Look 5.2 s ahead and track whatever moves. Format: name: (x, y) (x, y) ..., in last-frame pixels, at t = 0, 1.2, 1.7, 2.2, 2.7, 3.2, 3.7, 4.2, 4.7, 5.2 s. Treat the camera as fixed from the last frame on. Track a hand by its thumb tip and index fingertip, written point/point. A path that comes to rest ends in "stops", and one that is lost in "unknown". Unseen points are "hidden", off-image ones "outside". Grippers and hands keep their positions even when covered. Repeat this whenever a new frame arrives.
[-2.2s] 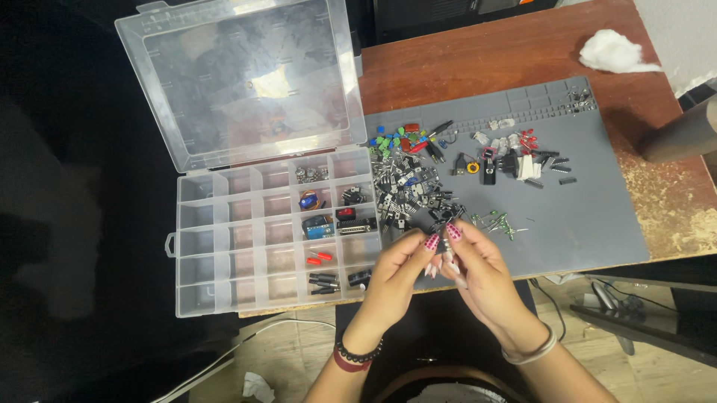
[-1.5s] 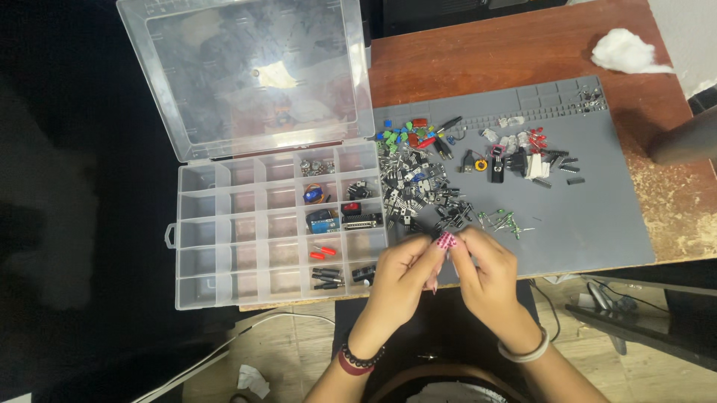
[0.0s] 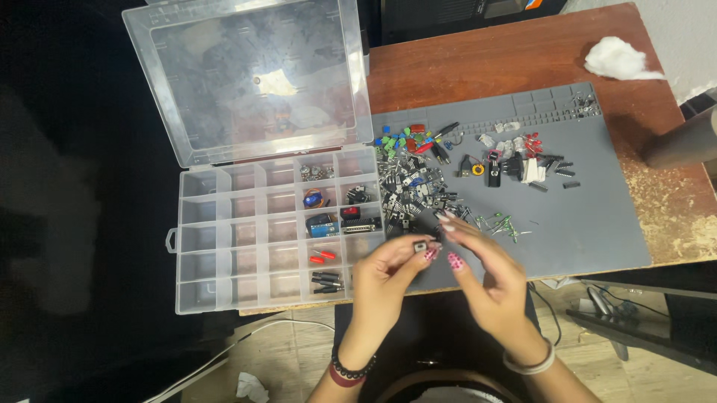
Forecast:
small black and silver component: (422, 246) (442, 255) (432, 246) (410, 244) (356, 193) hidden hidden hidden hidden hidden
small black component with metal pins: hidden hidden hidden hidden hidden hidden hidden (437, 200) (449, 233) (449, 242)
left hand: (428, 256)/(430, 239) (437, 266)/(421, 252) (424, 258)/(423, 245) (404, 258)/(402, 243) (400, 262)/(397, 253) (415, 267)/(408, 256) (473, 308)/(472, 310) (446, 264)/(452, 265) (439, 234)/(445, 262) (444, 243)/(444, 274)
right hand: (454, 259)/(446, 235) (452, 244)/(445, 244) (445, 249)/(439, 243) (420, 246)/(411, 240) (363, 191)/(360, 188) (356, 186)/(363, 188) (403, 242)/(396, 216) (447, 214)/(440, 203) (468, 230)/(453, 224) (460, 240)/(458, 265)

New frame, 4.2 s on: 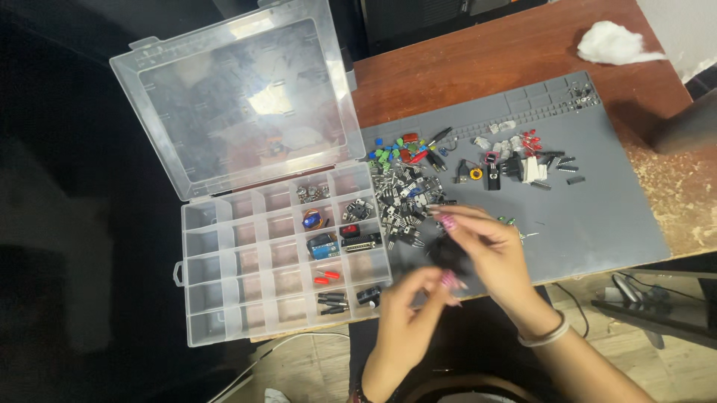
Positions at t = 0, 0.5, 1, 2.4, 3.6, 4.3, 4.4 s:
small black component with metal pins: (435, 214) (449, 249) (450, 258) (440, 276) (464, 264) stops
left hand: (448, 282)/(455, 282) (438, 252)/(447, 279) (444, 261)/(448, 292) (439, 260)/(434, 305) (457, 273)/(457, 265) (453, 282)/(456, 267) (454, 281)/(455, 254)
right hand: (446, 227)/(437, 217) (469, 244)/(453, 238) (461, 255)/(462, 280) (451, 281)/(455, 273) (467, 251)/(468, 278) (468, 255)/(475, 285) (467, 253)/(460, 273)

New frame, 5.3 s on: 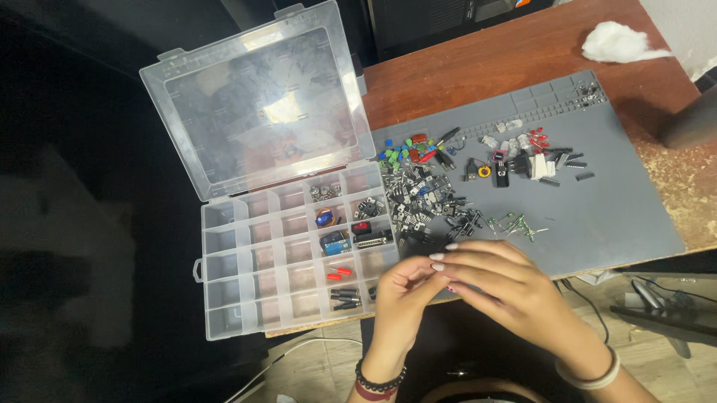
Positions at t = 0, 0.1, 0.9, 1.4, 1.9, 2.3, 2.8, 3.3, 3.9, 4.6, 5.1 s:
small black component with metal pins: hidden hidden (445, 276) (433, 267) (431, 264) (432, 261) (438, 270) (445, 280) (444, 280) (441, 280) (448, 284)
left hand: (448, 276)/(444, 264) (447, 278)/(442, 264) (446, 281)/(436, 273) (436, 272)/(432, 265) (431, 271)/(429, 261) (433, 271)/(431, 254) (440, 273)/(445, 262) (445, 287)/(447, 275) (443, 288)/(446, 284) (444, 286)/(447, 307) (444, 278)/(451, 302)
right hand: (454, 292)/(442, 271) (456, 289)/(444, 273) (456, 299)/(444, 273) (445, 269)/(454, 281) (441, 269)/(451, 270) (442, 264)/(453, 269) (448, 255)/(459, 266) (452, 273)/(461, 284) (445, 272)/(456, 286) (450, 292)/(439, 273) (452, 283)/(452, 283)

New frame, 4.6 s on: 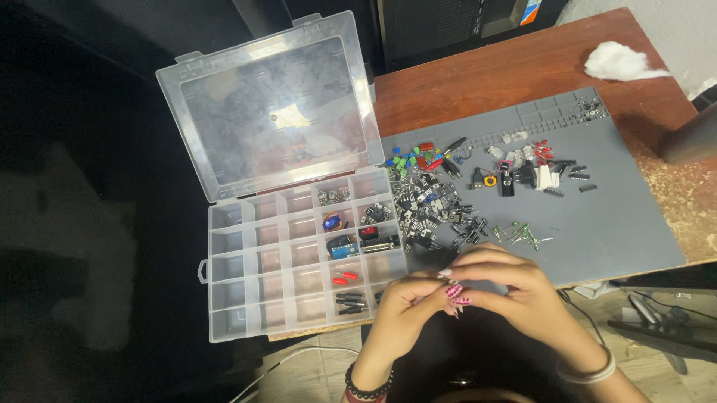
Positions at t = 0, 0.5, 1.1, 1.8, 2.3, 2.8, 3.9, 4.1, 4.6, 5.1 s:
small black component with metal pins: (451, 284) (458, 289) (452, 280) (431, 225) (367, 214) hidden hidden hidden hidden hidden
red plug with metal tip: (435, 165) (435, 165) (435, 165) (435, 165) (435, 165) (435, 165) hidden hidden (452, 187) (465, 227)
left hand: (454, 290)/(456, 312) (454, 282)/(461, 307) (448, 279)/(457, 293) (464, 284)/(468, 317) (446, 286)/(455, 317) (451, 286)/(460, 315) (464, 285)/(472, 317) (471, 287)/(478, 317) (468, 284)/(475, 312) (462, 247)/(465, 228)
right hand: (460, 297)/(449, 278) (462, 287)/(462, 287) (459, 287)/(451, 272) (430, 234)/(431, 225) (382, 214)/(368, 210) (466, 166)/(454, 152) (450, 177)/(447, 175) (450, 185)/(444, 172) (454, 191)/(446, 184) (477, 236)/(472, 228)

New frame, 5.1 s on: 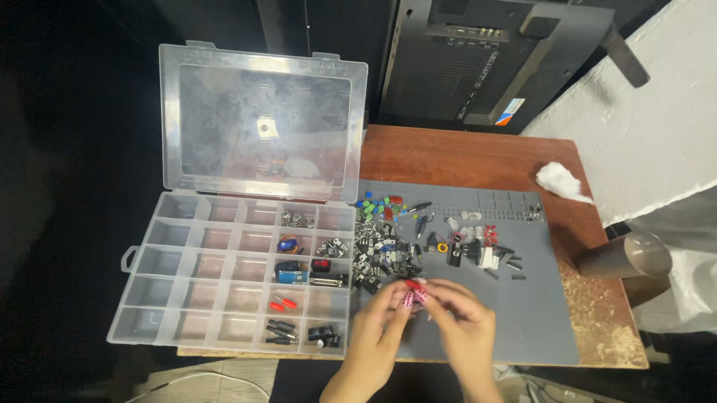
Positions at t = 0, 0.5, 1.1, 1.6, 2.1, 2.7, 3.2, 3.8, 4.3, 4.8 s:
red plug with metal tip: (413, 285) (418, 300) (443, 298) (430, 315) (421, 322) (433, 317) (425, 309) (432, 312) (410, 307) (401, 321)
left hand: (408, 304)/(414, 286) (412, 304)/(414, 326) (415, 301)/(418, 297) (435, 325)/(441, 297) (430, 328)/(430, 307) (428, 334)/(443, 312) (423, 317)/(431, 297) (428, 324)/(436, 314) (407, 302)/(403, 306) (396, 299)/(398, 320)
right hand: (423, 297)/(420, 288) (425, 309)/(420, 298) (455, 294)/(450, 296) (436, 303)/(429, 319) (420, 321)/(408, 311) (419, 320)/(437, 326) (430, 315)/(419, 302) (426, 318)/(436, 328) (412, 325)/(416, 310) (404, 338)/(410, 317)

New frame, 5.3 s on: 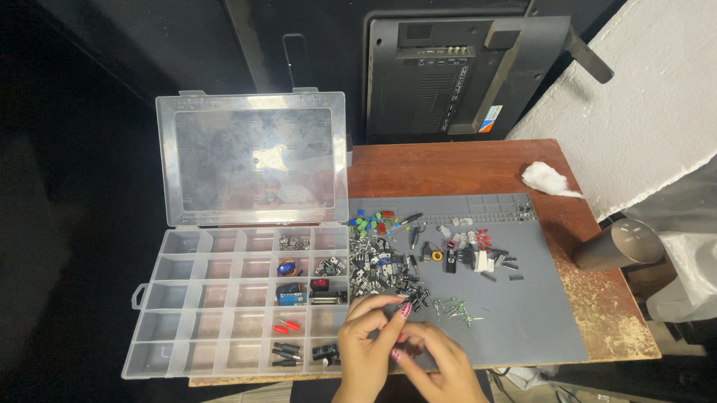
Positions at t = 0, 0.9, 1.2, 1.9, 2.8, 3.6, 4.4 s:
red plug with metal tip: (400, 338) (415, 323) (422, 323) (407, 328) (424, 332) (424, 331) (404, 333)
left hand: (401, 312)/(395, 343) (412, 321)/(412, 320) (417, 325)/(422, 318) (402, 314)/(397, 341) (415, 337)/(413, 343) (420, 337)/(423, 322) (390, 318)/(389, 340)
right hand: (398, 354)/(397, 334) (424, 331)/(415, 337) (436, 325)/(427, 349) (412, 337)/(406, 328) (431, 325)/(426, 362) (438, 329)/(434, 359) (408, 342)/(406, 332)

